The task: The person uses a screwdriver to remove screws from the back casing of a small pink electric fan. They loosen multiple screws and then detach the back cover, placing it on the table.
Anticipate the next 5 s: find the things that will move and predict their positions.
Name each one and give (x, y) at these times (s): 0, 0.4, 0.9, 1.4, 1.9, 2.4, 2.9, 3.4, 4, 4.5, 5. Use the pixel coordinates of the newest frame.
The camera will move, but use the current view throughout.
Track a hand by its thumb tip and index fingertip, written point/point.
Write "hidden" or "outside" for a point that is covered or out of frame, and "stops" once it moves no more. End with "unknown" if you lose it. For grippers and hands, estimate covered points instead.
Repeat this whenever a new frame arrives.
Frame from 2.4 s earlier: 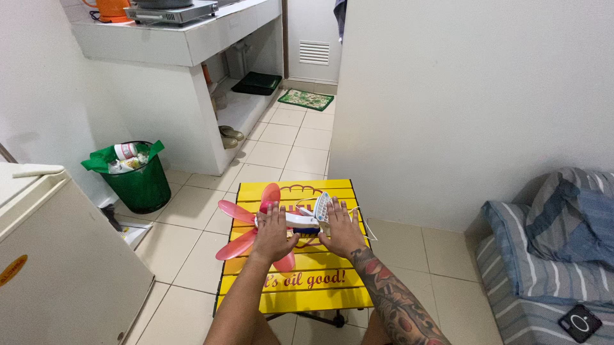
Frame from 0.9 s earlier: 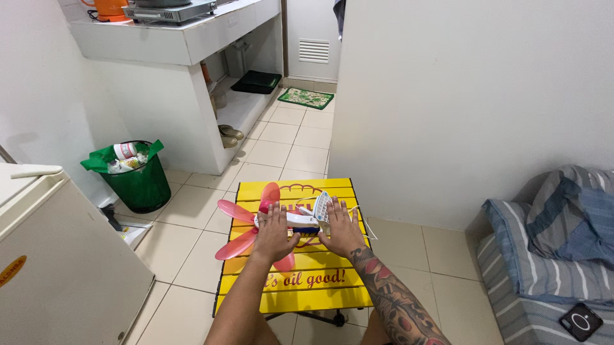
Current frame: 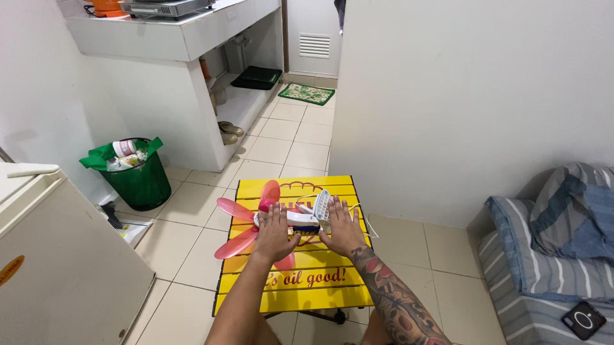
small pink and white clip fan: (290, 217) (290, 217) (272, 220) (261, 222) (265, 223) (270, 221) (273, 221) (271, 216) stops
blue-handled screwdriver: (304, 229) (304, 229) (304, 229) (304, 229) (304, 229) (296, 228) (309, 237) (309, 221) (321, 213) (337, 239) (344, 247)
left hand: (299, 235)/(281, 207) (297, 229)/(276, 209) (283, 228)/(285, 234) (278, 223)/(286, 227) (285, 235)/(289, 236) (282, 230)/(290, 236) (281, 232)/(292, 235) (282, 227)/(295, 226) (283, 224)/(297, 224) (289, 234)/(296, 231) (289, 230)/(297, 227)
right hand: (322, 233)/(333, 201) (320, 232)/(333, 200) (312, 235)/(329, 200) (295, 246)/(313, 210) (317, 222)/(319, 219) (305, 238)/(312, 227) (314, 246)/(317, 233) (313, 232)/(317, 229) (335, 225)/(330, 217) (345, 250)/(349, 241) (353, 261)/(358, 250)

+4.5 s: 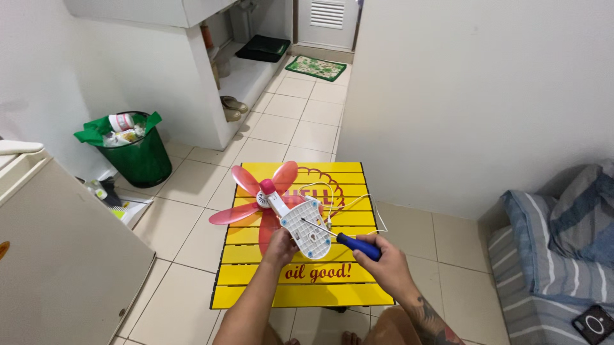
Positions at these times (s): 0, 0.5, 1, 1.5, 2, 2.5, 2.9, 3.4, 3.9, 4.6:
small pink and white clip fan: (278, 205) (279, 205) (280, 206) (279, 210) (272, 202) (267, 189) (265, 184) (264, 183) (278, 183) (277, 201)
blue-handled screwdriver: (349, 242) (356, 252) (350, 252) (340, 258) (350, 255) (356, 251) (357, 253) (358, 253) (372, 246) (361, 254)
left hand: (294, 225)/(301, 222) (293, 222)/(302, 218) (289, 219)/(301, 218) (291, 217)/(299, 218) (297, 211)/(290, 204) (281, 191)/(280, 193) (279, 186)/(280, 190) (280, 185)/(278, 188) (291, 193)/(288, 188) (283, 197)/(288, 195)
right hand: (355, 251)/(359, 240) (363, 263)/(368, 250) (353, 263)/(358, 246) (344, 268)/(349, 257) (358, 260)/(358, 256) (370, 257)/(363, 252) (373, 261)/(366, 253) (375, 258)/(365, 255) (390, 247)/(375, 248) (376, 256)/(365, 252)

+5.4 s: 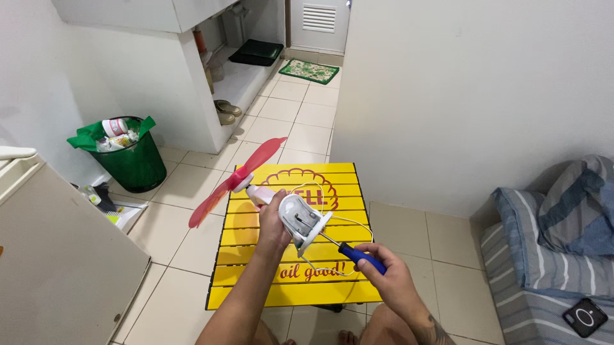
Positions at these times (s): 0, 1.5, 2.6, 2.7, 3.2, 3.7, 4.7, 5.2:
blue-handled screwdriver: (351, 253) (322, 254) (322, 259) stops
left hand: (282, 191)/(286, 192) (280, 191)/(281, 192) (278, 198)/(276, 199) stops
right hand: (360, 261)/(358, 251) (325, 268)/(323, 252) (327, 269)/(324, 260) (326, 269)/(324, 260) (327, 273)/(324, 264) (338, 264)/(320, 268) (330, 263)/(320, 268) (329, 266)/(320, 265)

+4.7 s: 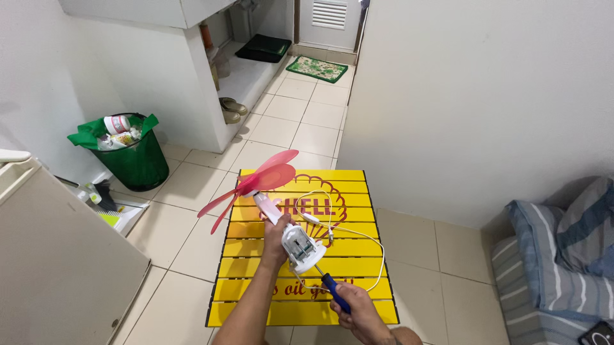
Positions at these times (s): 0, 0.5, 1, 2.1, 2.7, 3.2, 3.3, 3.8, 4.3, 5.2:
right hand: (339, 287)/(328, 291) (337, 289)/(327, 286) (336, 288)/(327, 284) (350, 283)/(337, 283) (337, 289)/(332, 280) (333, 290)/(333, 277) stops

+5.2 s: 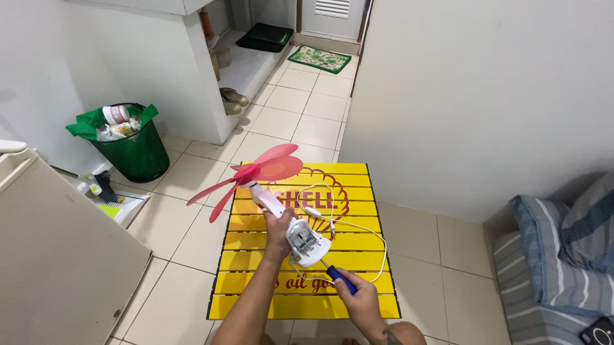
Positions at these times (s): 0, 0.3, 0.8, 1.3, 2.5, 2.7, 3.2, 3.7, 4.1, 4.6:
left hand: (290, 208)/(280, 204) (289, 208)/(284, 209) (287, 210)/(285, 211) (286, 209)/(282, 210) (284, 209)/(285, 211) (285, 208)/(285, 210) (284, 209)/(282, 209) (284, 210)/(285, 212) stops
right hand: (335, 279)/(335, 269) (336, 281)/(338, 266) (339, 280)/(335, 268) (337, 287)/(338, 268) (340, 284)/(348, 264) (347, 277)/(341, 270) (338, 284)/(348, 264) (338, 284)/(342, 269) (338, 284)/(344, 261) (340, 278)/(336, 275)

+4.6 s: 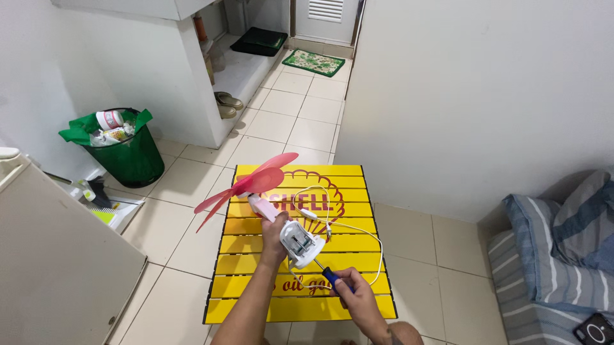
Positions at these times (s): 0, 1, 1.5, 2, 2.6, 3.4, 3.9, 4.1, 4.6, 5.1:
right hand: (337, 280)/(333, 277) (338, 280)/(333, 278) (334, 284)/(340, 265) (337, 280)/(338, 276) (345, 279)/(334, 275) (345, 280)/(338, 274) (336, 289)/(344, 267) (344, 281)/(336, 273) (336, 289)/(341, 269) (336, 287)/(339, 268)

